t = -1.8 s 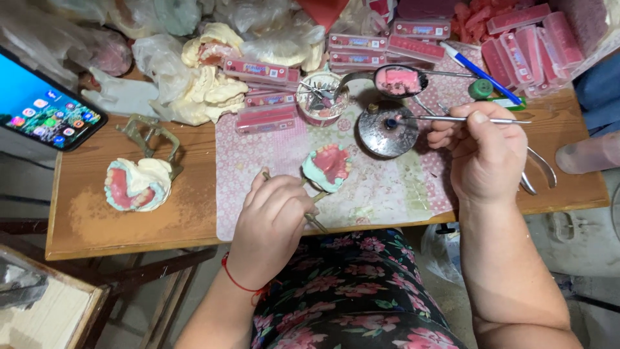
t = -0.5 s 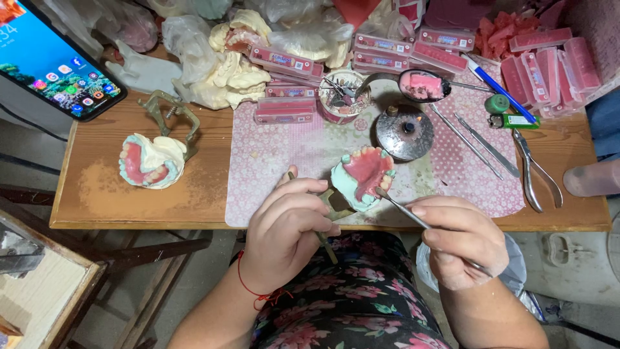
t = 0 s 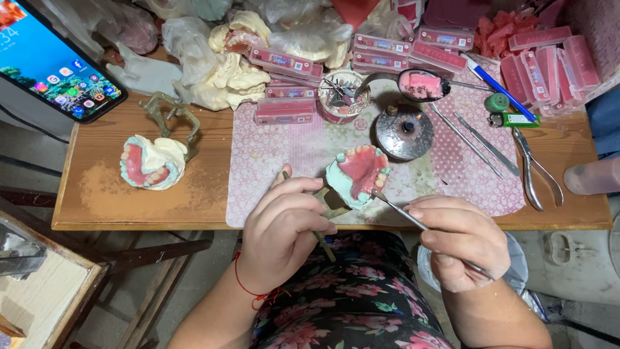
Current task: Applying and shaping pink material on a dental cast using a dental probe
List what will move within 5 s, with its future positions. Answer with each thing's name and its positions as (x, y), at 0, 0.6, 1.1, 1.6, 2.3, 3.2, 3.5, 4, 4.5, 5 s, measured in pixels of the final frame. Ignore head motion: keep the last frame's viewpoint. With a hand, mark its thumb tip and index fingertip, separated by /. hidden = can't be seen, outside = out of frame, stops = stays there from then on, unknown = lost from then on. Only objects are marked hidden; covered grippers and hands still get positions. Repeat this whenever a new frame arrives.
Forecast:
upper dental cast with pink wax palate on brass hinge: (357, 176) (336, 164) (327, 169) (328, 172) (328, 172) (326, 166) (324, 180) (304, 190) (305, 194) (306, 197)
metal dental probe: (432, 234) (480, 165) (451, 161) (461, 167) stops
left hand: (310, 213)/(328, 227) (318, 207)/(321, 213) (331, 224)/(325, 205) (275, 196)/(287, 170) (322, 200)/(318, 193) (338, 197)/(321, 144) (345, 201)/(317, 155) (334, 197)/(298, 173) (335, 200)/(298, 174) (334, 202)/(300, 178)
right hand: (444, 255)/(426, 241) (463, 187)/(483, 152) (458, 166)/(458, 162) (437, 180)/(438, 178) (369, 220)/(375, 210) (393, 178)/(403, 172) (380, 191)/(391, 177) (326, 195)/(331, 182) (327, 198)/(331, 183) (326, 201)/(332, 191)

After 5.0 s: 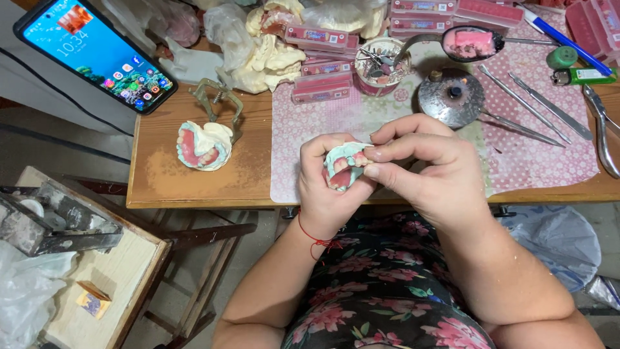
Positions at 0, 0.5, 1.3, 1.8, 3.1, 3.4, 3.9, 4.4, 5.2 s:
upper dental cast with pink wax palate on brass hinge: (347, 166) (349, 160) (354, 154) (355, 155) (265, 185) (144, 228) (85, 259) (198, 231) (203, 262)
lower dental cast with horseshoe of pink wax on brass frame: (204, 144) (204, 144) (204, 144) (204, 144) (204, 144) (204, 144) (245, 188) (299, 278) (290, 298)
left hand: (375, 169)/(340, 146) (376, 170)/(339, 140) (383, 162)/(347, 136) (383, 162)/(347, 137) (298, 197)/(251, 165) (186, 228)/(139, 197) (132, 258)/(98, 217) (220, 264)/(207, 208) (241, 281)/(216, 228)
right hand: (367, 168)/(373, 156) (374, 165)/(375, 138) (382, 137)/(383, 143) (380, 138)/(381, 146) (387, 138)/(379, 123) (242, 138)/(251, 121) (239, 149)/(240, 150) (299, 190)/(257, 187) (273, 248)/(269, 256)

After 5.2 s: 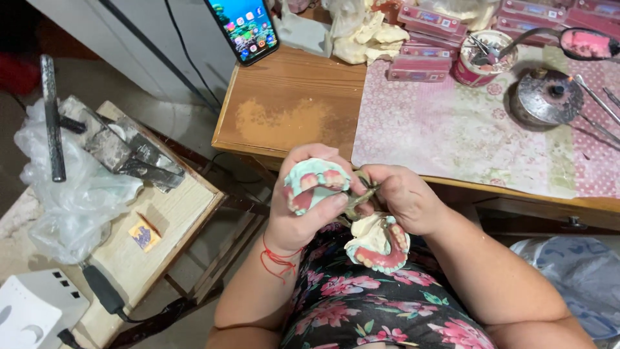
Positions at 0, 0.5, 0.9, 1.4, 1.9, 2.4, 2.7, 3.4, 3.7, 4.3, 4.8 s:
upper dental cast with pink wax palate on brass hinge: (316, 184) (350, 221) (283, 161) (341, 188) (344, 185) (349, 198) (351, 199) (351, 197) (351, 194) (335, 182) (132, 224)
lower dental cast with horseshoe of pink wax on brass frame: (378, 242) (383, 249) (354, 219) (360, 213) (358, 216) (362, 234) (363, 235) (363, 230) (363, 227) (353, 211) (185, 227)
left hand: (355, 205)/(339, 153) (363, 254)/(358, 187) (316, 168)/(292, 127) (336, 169)/(352, 149) (367, 231)/(327, 151) (375, 233)/(341, 167) (368, 226)/(343, 169) (371, 223)/(344, 167) (371, 220)/(340, 164) (365, 218)/(319, 152) (219, 226)/(86, 212)
right hand: (390, 181)/(357, 203) (362, 164)/(359, 204) (380, 250)/(344, 183) (365, 237)/(358, 187) (360, 243)/(366, 187) (381, 244)/(382, 205) (384, 243)/(383, 205) (382, 236)/(387, 201) (383, 232)/(382, 191) (384, 221)/(427, 152) (277, 173)/(319, 104)

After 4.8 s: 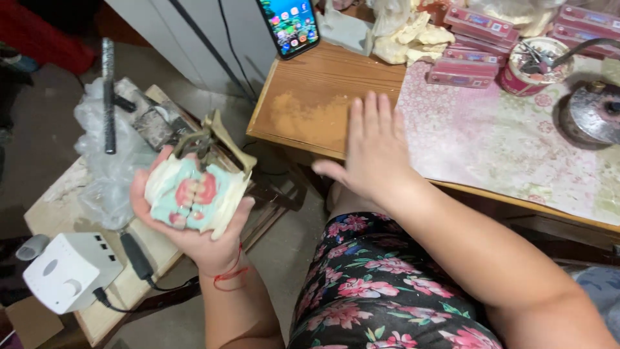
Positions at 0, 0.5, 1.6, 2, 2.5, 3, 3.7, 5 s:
upper dental cast with pink wax palate on brass hinge: (174, 191) (237, 198) (481, 112) (497, 108) (488, 105) (473, 113) (490, 110) (495, 112)
lower dental cast with horseshoe of pink wax on brass frame: (218, 202) (271, 222) (522, 113) (534, 115) (522, 111) (504, 122) (524, 116) (528, 118)
round metal alcohol burner: (595, 113) (595, 113) (595, 113) (607, 93) stops
left hand: (249, 203)/(138, 174) (301, 231)/(205, 178) (457, 110)/(495, 120) (485, 106)/(492, 94) (478, 100)/(482, 86) (454, 110)/(467, 98) (481, 104)/(481, 94) (490, 107)/(485, 98)
right hand: (306, 163)/(354, 99) (293, 205)/(299, 187) (597, 155)/outside (608, 123)/outside outside outside outside outside

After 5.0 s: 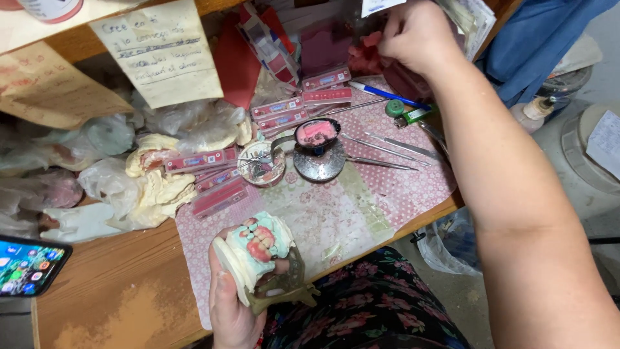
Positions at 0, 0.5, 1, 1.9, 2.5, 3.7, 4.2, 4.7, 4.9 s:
small pink wax scrap: (381, 50) (341, 102) hidden hidden hidden hidden hidden hidden hidden
pink wax piece: hidden hidden hidden hidden hidden hidden (390, 31) (319, 128) (318, 129)
right hand: (384, 50)/(387, 46) (344, 107)/(343, 99) (385, 49)/(388, 44) (374, 62)/(363, 65) (360, 51)/(352, 50) (381, 67)/(398, 41) (394, 28)/(401, 19) (321, 119)/(320, 117) (317, 122)/(319, 115)

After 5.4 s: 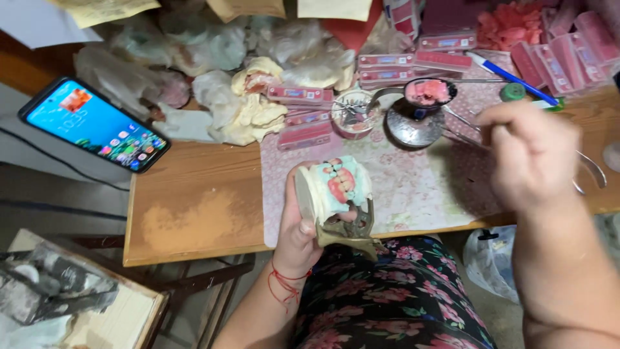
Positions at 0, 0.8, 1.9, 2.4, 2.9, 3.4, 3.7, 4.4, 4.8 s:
upper dental cast with pink wax palate on brass hinge: (323, 189) (81, 318) outside outside outside (196, 337) (283, 265) (339, 187) (343, 166)
lower dental cast with horseshoe of pink wax on brass frame: (356, 180) (128, 275) outside outside outside (229, 312) (315, 249) (372, 179) (377, 162)
metal dental probe: (469, 141) (469, 141) (469, 141) (469, 141) (469, 141) (469, 141) (469, 141) (481, 150) (502, 150)
left hand: (311, 226)/(319, 170) outside/(96, 265) outside/(84, 331) outside/(103, 338) outside outside/(178, 296) (282, 323)/(263, 219) (344, 228)/(316, 165) (336, 193)/(323, 145)
right hand: (501, 128)/(479, 127) (323, 237)/(345, 165) (213, 174)/(212, 179) (232, 182)/(216, 180) (228, 238)/(240, 226) (470, 239)/(491, 244) (569, 235)/(583, 218) (496, 166)/(502, 164) (492, 173)/(500, 138)

